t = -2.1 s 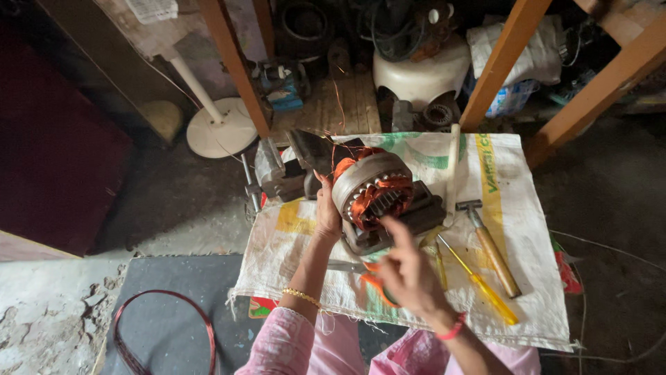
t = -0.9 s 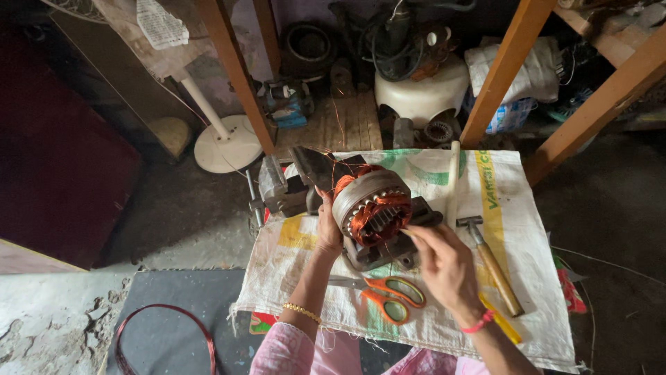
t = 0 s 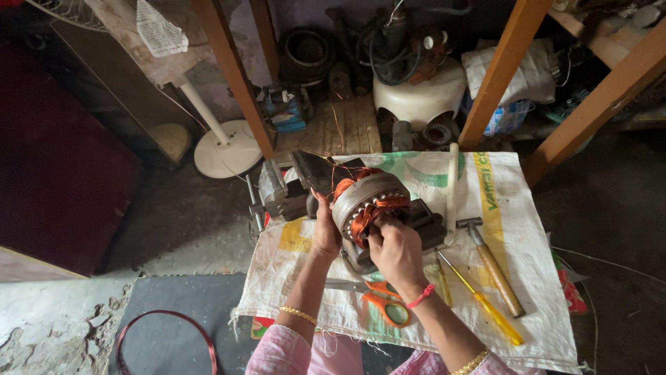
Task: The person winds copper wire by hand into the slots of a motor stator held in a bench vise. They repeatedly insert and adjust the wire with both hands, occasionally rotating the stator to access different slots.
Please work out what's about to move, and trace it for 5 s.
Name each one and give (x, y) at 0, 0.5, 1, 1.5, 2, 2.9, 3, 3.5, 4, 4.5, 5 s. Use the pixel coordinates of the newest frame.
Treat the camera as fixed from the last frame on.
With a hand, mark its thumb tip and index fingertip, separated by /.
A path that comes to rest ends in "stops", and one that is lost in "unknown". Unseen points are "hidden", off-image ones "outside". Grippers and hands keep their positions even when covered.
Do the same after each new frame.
short flat wooden stick: hidden hidden hidden (395, 223) (390, 226) (383, 231) (380, 228) hidden hidden hidden hidden
left hand: (317, 193)/(351, 189) (346, 205)/(341, 193) (351, 201)/(346, 188) (349, 197)/(347, 190) (352, 205)/(356, 187) (352, 195)/(360, 185) (351, 205)/(355, 186) (341, 176)/(351, 179) (349, 205)/(353, 187) (339, 201)/(354, 178) (346, 184)/(357, 176)
right hand: (372, 230)/(374, 226) (369, 234)/(382, 232) (373, 234)/(375, 231) (391, 222)/(385, 219) (381, 223)/(383, 222) (387, 229)/(384, 227) (388, 228)/(385, 225) (371, 232)/(382, 234) (374, 235)/(387, 233) (373, 234)/(376, 234) (373, 239)/(376, 241)

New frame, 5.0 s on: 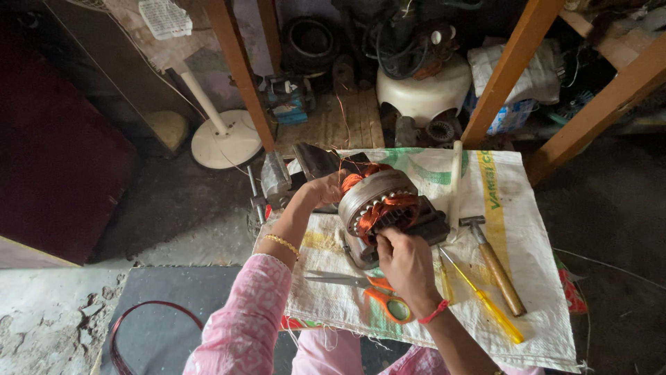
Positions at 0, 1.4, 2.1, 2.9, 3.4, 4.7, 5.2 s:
short flat wooden stick: hidden hidden (406, 226) (438, 234) hidden (437, 251) hidden
left hand: (348, 179)/(359, 172) (356, 198)/(355, 175) (356, 195)/(358, 185) (356, 198)/(362, 194) (356, 196)/(360, 194) (351, 237)/(315, 195) (376, 244)/(335, 203)
right hand: (378, 236)/(380, 238) (377, 233)/(386, 229) (411, 228)/(405, 225) (445, 236)/(446, 234) (383, 241)/(385, 226) (383, 240)/(382, 231) (392, 217)/(410, 173)

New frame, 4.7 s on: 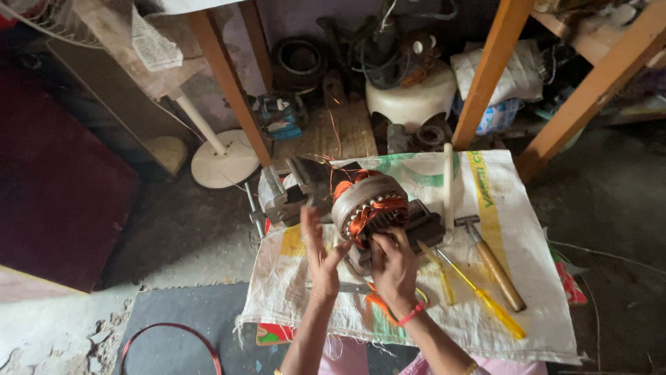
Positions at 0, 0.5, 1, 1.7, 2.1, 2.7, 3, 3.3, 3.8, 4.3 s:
left hand: (342, 243)/(306, 206) (367, 249)/(324, 212) (361, 242)/(332, 215) (340, 257)/(323, 221) (330, 201)/(342, 194) (357, 204)/(363, 200) (356, 211)/(361, 183) (356, 211)/(367, 194) (357, 212)/(362, 192) (363, 226)/(373, 195)
right hand: (374, 245)/(373, 236) (381, 222)/(395, 179) (391, 216)/(387, 172) (384, 253)/(391, 220) (368, 260)/(380, 219) (373, 262)/(380, 225) (378, 253)/(379, 231) (376, 253)/(380, 234) (378, 254)/(381, 234) (383, 256)/(385, 237)

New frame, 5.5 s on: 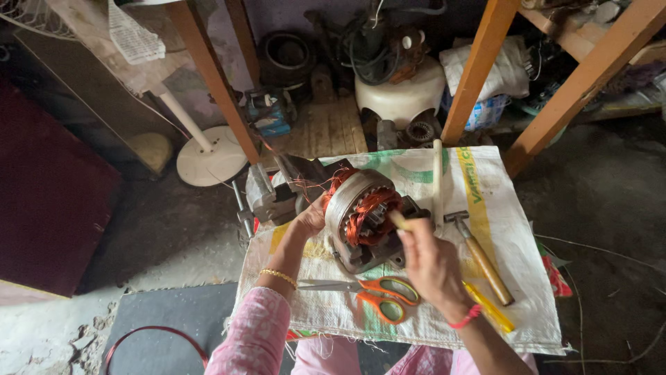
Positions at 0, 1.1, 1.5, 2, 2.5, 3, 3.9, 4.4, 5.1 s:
short flat wooden stick: (400, 220) (382, 220) (375, 220) (376, 221) (376, 222) hidden hidden hidden hidden
left hand: (348, 210)/(351, 192) (343, 205)/(344, 191) (341, 214)/(336, 202) (323, 198)/(338, 196) (329, 197)/(342, 198) (325, 197)/(341, 196) (322, 212)/(339, 203) (321, 213)/(323, 199) (335, 222)/(333, 207)
right hand: (407, 235)/(405, 230) (381, 235)/(381, 239) (384, 226)/(385, 232) (379, 232)/(385, 231) (390, 233)/(387, 233) (381, 232)/(388, 230) (377, 235)/(384, 232) (378, 235)/(385, 237) (380, 223)/(391, 221)

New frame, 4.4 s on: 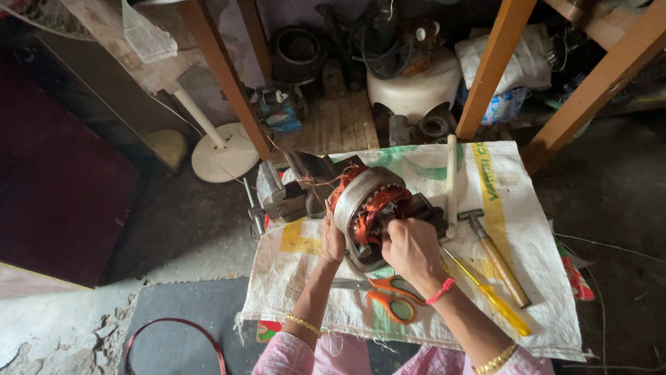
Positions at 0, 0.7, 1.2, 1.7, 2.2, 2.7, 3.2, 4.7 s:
left hand: (333, 214)/(335, 199) (347, 223)/(345, 207) (351, 224)/(348, 206) (333, 209)/(343, 197) (334, 207)/(347, 192) (353, 222)/(347, 206) (347, 220)/(351, 209) (350, 225)/(351, 215)
right hand: (390, 238)/(397, 241) (393, 226)/(404, 223) (395, 236)/(400, 228) (400, 235)/(391, 228) (397, 229)/(391, 223) (397, 230)/(393, 228) (386, 232)/(395, 234) (402, 224)/(398, 224)

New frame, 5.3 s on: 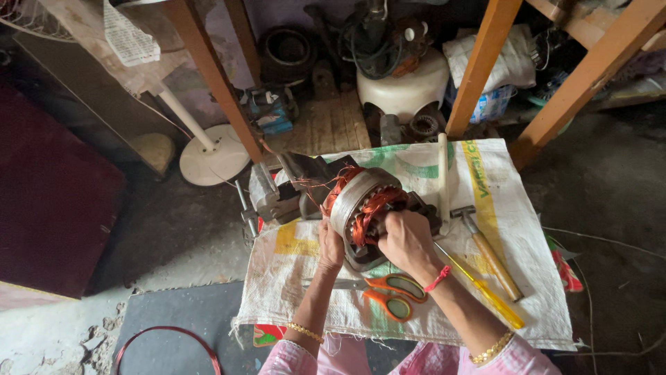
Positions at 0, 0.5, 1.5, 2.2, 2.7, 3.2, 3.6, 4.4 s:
left hand: (330, 214)/(342, 205) (343, 216)/(341, 200) (345, 223)/(338, 207) (324, 216)/(337, 204) (345, 226)/(344, 214) (345, 223)/(342, 210) (336, 213)/(352, 212) (343, 217)/(346, 208)
right hand: (388, 235)/(394, 229) (395, 235)/(393, 230) (382, 240)/(387, 223) (373, 246)/(386, 227) (367, 248)/(373, 227) (366, 248)/(372, 223) (366, 248)/(371, 231) (372, 247)/(379, 237)

